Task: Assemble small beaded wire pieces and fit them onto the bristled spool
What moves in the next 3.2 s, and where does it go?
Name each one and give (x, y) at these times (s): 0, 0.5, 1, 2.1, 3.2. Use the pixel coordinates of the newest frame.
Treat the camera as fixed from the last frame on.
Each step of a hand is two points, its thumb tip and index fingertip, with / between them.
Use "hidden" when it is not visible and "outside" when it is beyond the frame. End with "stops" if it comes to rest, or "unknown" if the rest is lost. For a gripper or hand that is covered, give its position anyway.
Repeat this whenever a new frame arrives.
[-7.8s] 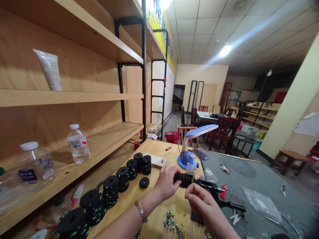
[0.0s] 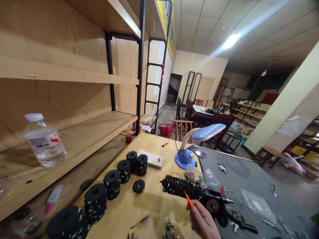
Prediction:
orange pointed tool: (189, 201) (189, 202) (191, 202) (189, 205) (183, 215)
right hand: (192, 206)/(187, 212) (192, 206)/(187, 213) (195, 205)/(189, 212) (192, 208)/(187, 215) (187, 219)/(186, 226)

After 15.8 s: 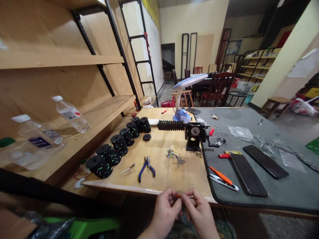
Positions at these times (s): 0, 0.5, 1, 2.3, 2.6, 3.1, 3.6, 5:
left hand: (185, 197)/(178, 201) (185, 198)/(182, 203) (187, 196)/(184, 199) (185, 195)/(182, 200) (186, 199)/(183, 204) (187, 201)/(184, 205) (186, 201)/(183, 206) (186, 205)/(183, 207)
right hand: (182, 194)/(183, 201) (182, 194)/(182, 200) (186, 194)/(185, 201) (185, 196)/(186, 207) (186, 195)/(184, 202) (189, 195)/(189, 203) (189, 196)/(190, 204) (191, 196)/(191, 205)

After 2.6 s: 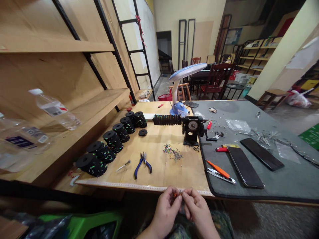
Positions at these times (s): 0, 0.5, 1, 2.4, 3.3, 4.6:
thin beaded wire piece: (178, 194) (177, 195) (175, 197) (175, 198) (168, 186) hidden
left hand: (184, 195)/(180, 199) (184, 196)/(181, 200) (183, 197)/(180, 201) (183, 200)/(180, 202) (172, 185)/(175, 183) (181, 194)/(181, 202)
right hand: (183, 191)/(181, 197) (186, 191)/(186, 198) (187, 191)/(188, 199) (188, 192)/(189, 199) (179, 202)/(184, 210) (184, 198)/(182, 183)

